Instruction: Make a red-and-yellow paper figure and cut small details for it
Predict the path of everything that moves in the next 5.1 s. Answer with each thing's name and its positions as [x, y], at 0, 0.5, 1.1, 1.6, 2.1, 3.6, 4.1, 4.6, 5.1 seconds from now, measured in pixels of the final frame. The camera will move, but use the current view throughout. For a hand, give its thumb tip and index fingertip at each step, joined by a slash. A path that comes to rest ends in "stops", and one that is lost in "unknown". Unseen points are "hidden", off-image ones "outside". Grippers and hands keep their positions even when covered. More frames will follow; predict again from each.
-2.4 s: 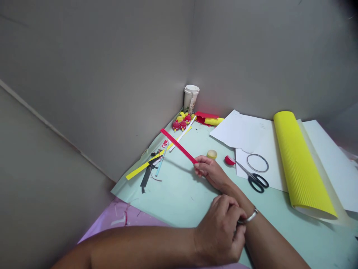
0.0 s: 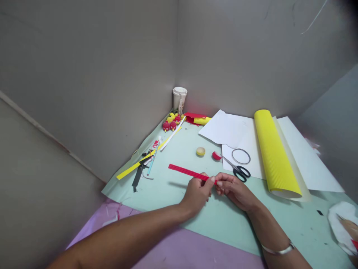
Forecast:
long red paper strip with white back: [194, 174] [192, 168] [192, 167] [194, 167] [195, 168] [194, 168] [190, 163] [191, 160] [198, 166]
black-handled scissors: [235, 168] [235, 168] [235, 168] [235, 168] [235, 168] [235, 168] [234, 169] [237, 174] [225, 177]
red paper dome: [216, 156] [216, 156] [216, 156] [214, 154] [204, 147] [214, 151] stops
left hand: [215, 177]/[210, 190] [212, 173]/[209, 184] [212, 174]/[208, 185] [212, 176]/[208, 186] [213, 177]/[210, 187] [212, 175]/[210, 185] [209, 167]/[208, 171] [209, 162]/[208, 165] [220, 177]/[218, 176]
right hand: [216, 183]/[215, 184] [216, 180]/[216, 182] [223, 160]/[214, 151] [218, 155]/[211, 151] [202, 148]/[205, 144] [230, 156]/[228, 147] [241, 173]/[239, 167] [239, 180]/[238, 172] [224, 185]/[224, 173]

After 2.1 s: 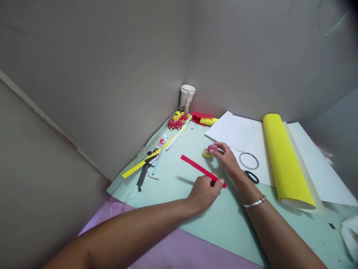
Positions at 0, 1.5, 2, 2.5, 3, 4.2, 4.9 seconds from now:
long red paper strip with white back: [203, 170] [202, 170] [198, 164] [199, 162] [207, 169] [196, 162] [197, 166]
black-handled scissors: [248, 175] [248, 175] [244, 173] [249, 180] [238, 182] [224, 194] [225, 193]
red paper dome: [213, 149] [223, 153] stops
left hand: [222, 180]/[219, 191] [221, 178]/[219, 189] [220, 171]/[217, 175] [220, 165]/[217, 168] [231, 182]/[229, 181] [214, 164]/[210, 163] [217, 168]/[211, 166]
right hand: [211, 149]/[213, 146] [239, 160]/[237, 150] [249, 178]/[247, 172] [250, 186]/[247, 177] [235, 191]/[234, 178] [220, 197]/[216, 191] [221, 196]/[217, 191]

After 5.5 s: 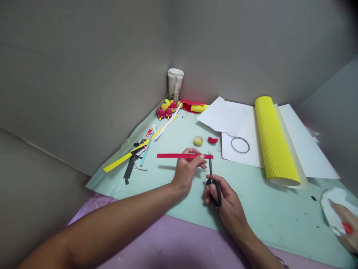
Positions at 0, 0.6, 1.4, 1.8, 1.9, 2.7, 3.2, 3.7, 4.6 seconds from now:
long red paper strip with white back: [185, 156] [184, 156] [162, 139] stops
black-handled scissors: [211, 179] [211, 180] [214, 180] [215, 180] [214, 180] [214, 179] [214, 179] [215, 180] [225, 191]
yellow paper dome: [198, 140] [198, 140] [198, 140] [198, 140] [198, 140] [201, 130] stops
tiny red paper piece: hidden hidden hidden hidden hidden [199, 140] [199, 140] [200, 139] [210, 169]
left hand: [204, 155]/[199, 154] [204, 156]/[198, 155] [185, 132]/[184, 133] [191, 139]/[192, 128] [196, 144]/[195, 131] [204, 135]/[200, 124] [198, 139]/[196, 138] [199, 140]/[198, 140] [213, 168]/[210, 164]
right hand: [210, 182]/[206, 179] [209, 182]/[205, 180] [210, 182]/[207, 179] [210, 182]/[207, 180] [209, 182]/[207, 180] [209, 182]/[206, 180] [209, 182]/[206, 180] [209, 182]/[206, 180] [222, 200]/[220, 190]

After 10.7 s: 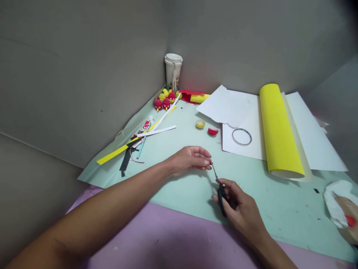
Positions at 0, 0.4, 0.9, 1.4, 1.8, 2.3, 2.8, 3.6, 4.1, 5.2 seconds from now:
left hand: [213, 165]/[209, 158] [213, 165]/[209, 158] [213, 165]/[209, 159] [212, 164]/[209, 159] [211, 167]/[209, 159] [212, 163]/[210, 160] [212, 162]/[209, 157] [213, 166]/[211, 163] [214, 167]/[212, 165] [214, 167]/[211, 167]

